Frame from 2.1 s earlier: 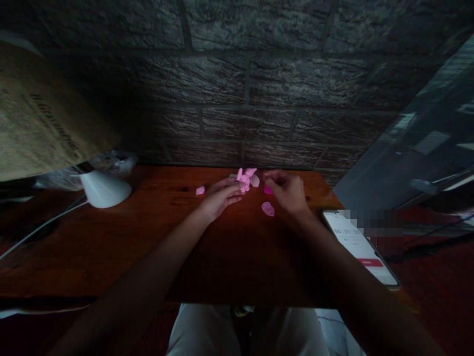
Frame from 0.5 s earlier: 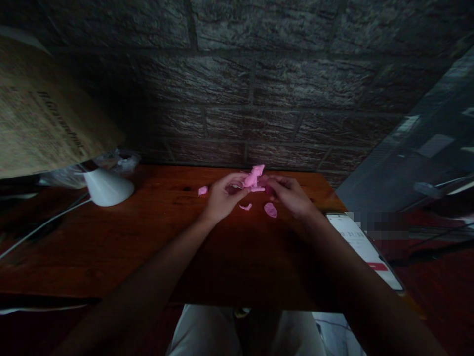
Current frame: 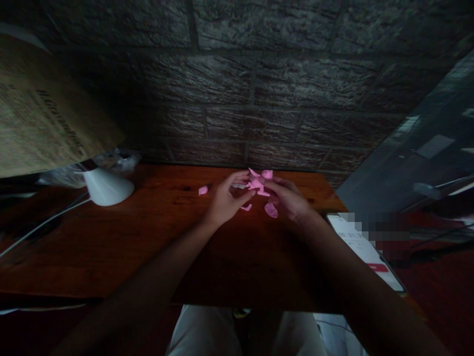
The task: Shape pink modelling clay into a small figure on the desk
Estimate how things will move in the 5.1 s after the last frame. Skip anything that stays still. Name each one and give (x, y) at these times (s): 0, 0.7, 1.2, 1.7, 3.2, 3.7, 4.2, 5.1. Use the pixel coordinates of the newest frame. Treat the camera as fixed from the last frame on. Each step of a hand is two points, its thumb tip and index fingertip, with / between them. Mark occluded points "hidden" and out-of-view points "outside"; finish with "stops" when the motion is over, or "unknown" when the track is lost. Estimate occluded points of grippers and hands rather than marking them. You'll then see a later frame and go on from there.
pink clay figure: (258, 183) (260, 181) (260, 180) (265, 175) (295, 176) (291, 182) (293, 182) hidden
left hand: (256, 193)/(252, 175) (252, 186)/(251, 180) (251, 184)/(251, 178) (252, 186)/(255, 176) (251, 191)/(254, 190) stops
right hand: (258, 180)/(254, 181) (260, 180)/(256, 177) (261, 179)/(259, 178) (267, 172)/(267, 177) (292, 178)/(291, 182) (292, 184)/(292, 177) (292, 184)/(291, 177) unknown

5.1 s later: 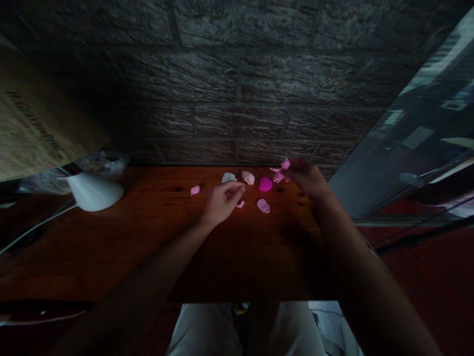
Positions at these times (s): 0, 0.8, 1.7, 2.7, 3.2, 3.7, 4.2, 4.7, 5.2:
pink clay figure: hidden (255, 176) (251, 179) (250, 186) (237, 176) (239, 176) (238, 174) (229, 170) (241, 177)
left hand: (243, 189)/(246, 189) (242, 185)/(244, 184) (244, 189)/(242, 185) (248, 190)/(247, 185) (232, 177)/(234, 177) (235, 178)/(237, 176) (233, 177)/(235, 177) (230, 180)/(228, 169) (240, 188)/(239, 178)

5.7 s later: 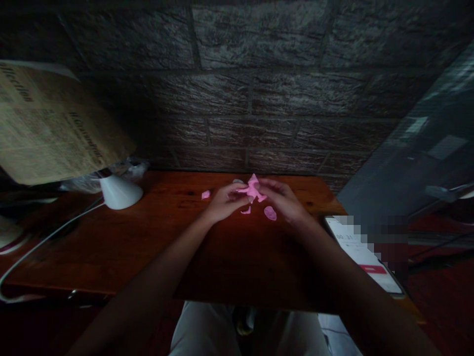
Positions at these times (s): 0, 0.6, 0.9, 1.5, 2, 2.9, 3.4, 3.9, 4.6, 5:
pink clay figure: (253, 189) (252, 189) (252, 189) (244, 183) (243, 193) stops
left hand: (252, 199)/(251, 190) (252, 200)/(252, 191) (253, 199)/(254, 192) (246, 194)/(244, 188) (243, 202)/(242, 196) (240, 201)/(239, 195) stops
right hand: (254, 187)/(250, 182) (253, 190)/(250, 179) (253, 191)/(249, 180) (255, 192)/(253, 183) (252, 197)/(249, 195) stops

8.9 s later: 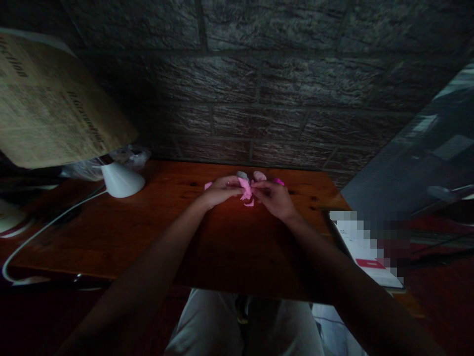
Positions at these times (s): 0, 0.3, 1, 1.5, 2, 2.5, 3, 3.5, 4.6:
pink clay figure: (246, 190) (245, 189) (253, 181) (253, 182) (254, 182) (257, 180) (257, 181) (258, 178) (262, 177)
left hand: (245, 192)/(248, 187) (245, 190)/(248, 186) (245, 185)/(248, 180) (249, 191)/(252, 185) (249, 190)/(252, 184) (249, 188)/(250, 182) (250, 189)/(250, 182) (248, 180)/(248, 178) (251, 184)/(250, 181)
right hand: (252, 191)/(247, 188) (252, 191)/(247, 189) (252, 190)/(250, 187) (252, 192)/(251, 189) (251, 192)/(252, 187) (254, 189)/(254, 182) (253, 190)/(252, 182) (255, 186)/(256, 180) (257, 182)/(258, 177)

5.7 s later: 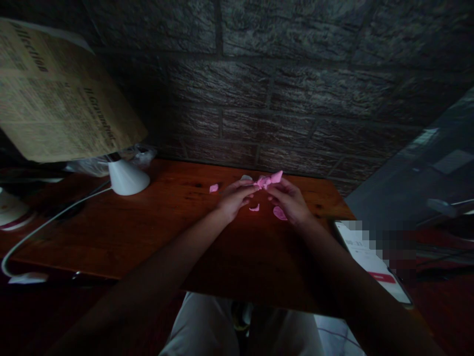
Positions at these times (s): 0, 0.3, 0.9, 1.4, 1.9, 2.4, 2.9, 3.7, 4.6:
pink clay figure: (269, 181) (269, 181) (268, 181) (268, 180) (269, 179) (269, 180) (269, 180) (263, 182) (259, 189)
left hand: (259, 187)/(256, 184) (260, 187)/(256, 182) (258, 189)/(260, 182) (259, 188)/(263, 180) (261, 187)/(260, 175) (260, 187)/(259, 174) (263, 189)/(262, 177) (257, 193)/(256, 181) (256, 195)/(256, 188)
right hand: (264, 188)/(264, 181) (265, 186)/(265, 181) (265, 186)/(265, 181) (265, 185)/(266, 181) (267, 183)/(268, 181) (266, 184)/(268, 182) (265, 185)/(267, 184) (263, 187)/(264, 184) (260, 195)/(259, 194)

